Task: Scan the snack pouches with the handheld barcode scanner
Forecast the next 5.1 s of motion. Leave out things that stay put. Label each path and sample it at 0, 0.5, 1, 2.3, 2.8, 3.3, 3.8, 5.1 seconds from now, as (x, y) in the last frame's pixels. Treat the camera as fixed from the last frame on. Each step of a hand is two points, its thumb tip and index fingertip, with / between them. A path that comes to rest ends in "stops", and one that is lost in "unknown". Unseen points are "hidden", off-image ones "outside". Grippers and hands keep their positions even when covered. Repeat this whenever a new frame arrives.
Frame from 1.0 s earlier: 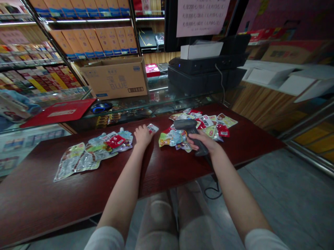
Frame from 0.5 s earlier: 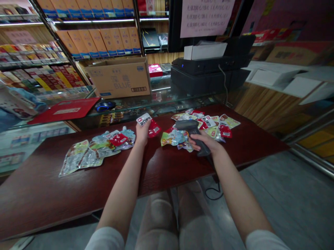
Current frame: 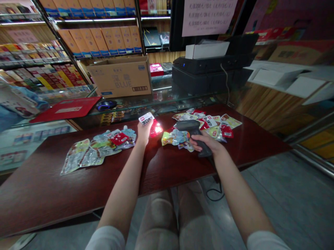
handheld barcode scanner: (193, 130) (193, 129) (193, 129) (199, 125) (196, 127) (197, 126) stops
red and white snack packet: (151, 124) (135, 134) (135, 135) stops
blue and yellow spouted jelly pouch: (174, 138) (174, 138) (174, 138) (168, 121) (161, 117) (159, 117) (134, 130) (125, 137)
red and white snack packet: hidden hidden hidden hidden (172, 131) (172, 131) (172, 131) (165, 126)
left hand: (153, 119)/(151, 119) (136, 129)/(122, 120) (150, 132)/(142, 127) (168, 128)/(164, 123) (161, 125)/(159, 124) (159, 124)/(157, 125) (132, 127)/(126, 129) (164, 134)/(162, 130)
right hand: (191, 137)/(192, 137) (191, 136)/(191, 136) (191, 136)/(191, 136) (197, 132)/(193, 131) (193, 134)/(193, 134) (194, 133)/(193, 133) stops

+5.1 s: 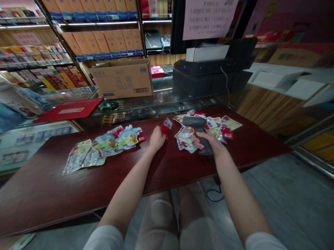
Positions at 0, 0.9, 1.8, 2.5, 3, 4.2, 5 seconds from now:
handheld barcode scanner: (198, 126) (195, 130) (196, 129) (212, 121) (214, 120) (198, 128) (199, 126)
red and white snack packet: (166, 127) (156, 120) (146, 133) (139, 136) (148, 135) stops
yellow and silver snack pouch: hidden hidden hidden (191, 131) (192, 133) (166, 115) (143, 127)
left hand: (165, 135)/(163, 131) (156, 122)/(154, 116) (157, 133)/(153, 127) (158, 133)/(153, 125) (186, 138)/(180, 133) (165, 122)/(162, 116) (140, 129)/(134, 119)
right hand: (196, 133)/(194, 133) (192, 135)/(193, 136) (193, 135)/(194, 135) (211, 125)/(206, 127) (212, 124)/(206, 125) (194, 133)/(195, 134) (196, 131)/(199, 135)

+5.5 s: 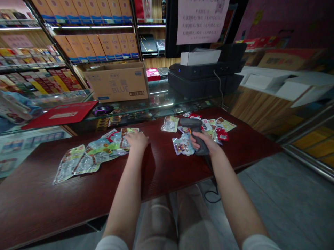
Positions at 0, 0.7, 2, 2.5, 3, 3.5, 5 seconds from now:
handheld barcode scanner: (195, 128) (197, 127) (195, 127) (197, 126) (195, 127) (204, 125) (211, 122)
yellow and silver snack pouch: (170, 124) (168, 122) (161, 119) (148, 131) (142, 139) (131, 146) (136, 147)
blue and purple spouted jelly pouch: (182, 145) (182, 145) (182, 145) (182, 145) (182, 145) (182, 145) (166, 125)
left hand: (147, 138)/(141, 135) (166, 131)/(161, 127) (165, 125)/(157, 117) (149, 134)/(142, 125) (150, 144)/(151, 133) (147, 148)/(143, 142) (168, 130)/(163, 125)
right hand: (192, 133)/(195, 136) (193, 131)/(193, 133) (191, 132)/(192, 134) (192, 131)/(192, 133) (192, 132)/(190, 134) (201, 127)/(202, 133) (209, 124)/(204, 125)

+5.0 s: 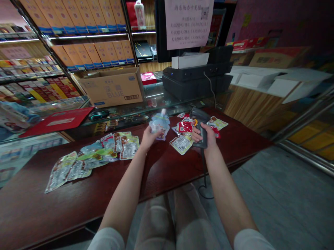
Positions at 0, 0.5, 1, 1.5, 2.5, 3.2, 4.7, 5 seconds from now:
handheld barcode scanner: (201, 121) (189, 126) (188, 127) (189, 126) (190, 126) (218, 130) (203, 139) (202, 139)
blue and purple spouted jelly pouch: (159, 126) (142, 118) (147, 121) (149, 122) (114, 144) (117, 147) stops
red and white snack packet: (185, 126) (185, 126) (185, 126) (185, 126) (185, 126) (191, 128) (161, 123) (158, 125)
left hand: (162, 131)/(158, 127) (150, 124)/(147, 123) (155, 128)/(152, 127) (150, 130)/(148, 128) (140, 147)/(137, 140) (181, 133)/(178, 124) (160, 122)/(161, 122) (158, 127)/(158, 126)
right hand: (200, 123)/(195, 125) (186, 131)/(188, 135) (184, 134)/(183, 135) (186, 133)/(184, 133) (187, 131)/(188, 134) (214, 135)/(210, 135) (199, 144)/(198, 146) (198, 144)/(195, 143)

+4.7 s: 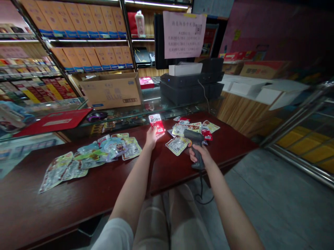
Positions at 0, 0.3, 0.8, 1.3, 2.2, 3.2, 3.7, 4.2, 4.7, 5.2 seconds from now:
handheld barcode scanner: (196, 140) (195, 140) (194, 140) (194, 141) (206, 137) (196, 140) stops
red and white snack packet: (157, 125) (154, 127) (143, 140) (138, 141) (143, 144) stops
yellow and silver snack pouch: (180, 130) (180, 130) (180, 130) (180, 130) (183, 130) (161, 121) (161, 121) (152, 127) (137, 138) (135, 144)
left hand: (156, 124)/(157, 125) (155, 129)/(155, 128) (161, 137)/(155, 133) (155, 136)/(147, 132) (176, 133)/(175, 131) (164, 126)/(159, 126) (165, 127)/(162, 125) (152, 131)/(148, 123) (154, 141)/(153, 134) (170, 139)/(165, 134)
right hand: (192, 145)/(192, 147) (192, 145)/(189, 145) (191, 145)/(189, 145) (192, 145)/(190, 146) (202, 138)/(203, 143) (193, 144)/(190, 145) (194, 143)/(192, 145) (193, 143)/(190, 143) (193, 144)/(189, 143) (194, 143)/(193, 144)

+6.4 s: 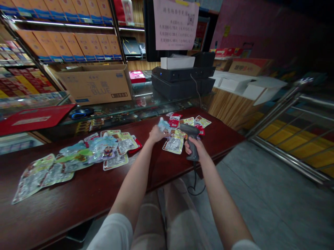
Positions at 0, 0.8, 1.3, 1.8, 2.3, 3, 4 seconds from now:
blue and purple spouted jelly pouch: (164, 127) (162, 120) (159, 120) (133, 139) (128, 141) (123, 142) (123, 142)
yellow and silver snack pouch: (173, 144) (173, 144) (173, 144) (173, 144) (173, 144) (177, 144) (155, 122)
left hand: (169, 134)/(161, 125) (168, 130)/(156, 117) (164, 130)/(153, 118) (137, 142)/(126, 131) (150, 147)/(145, 138) (174, 143)/(168, 139) (152, 122)/(149, 119)

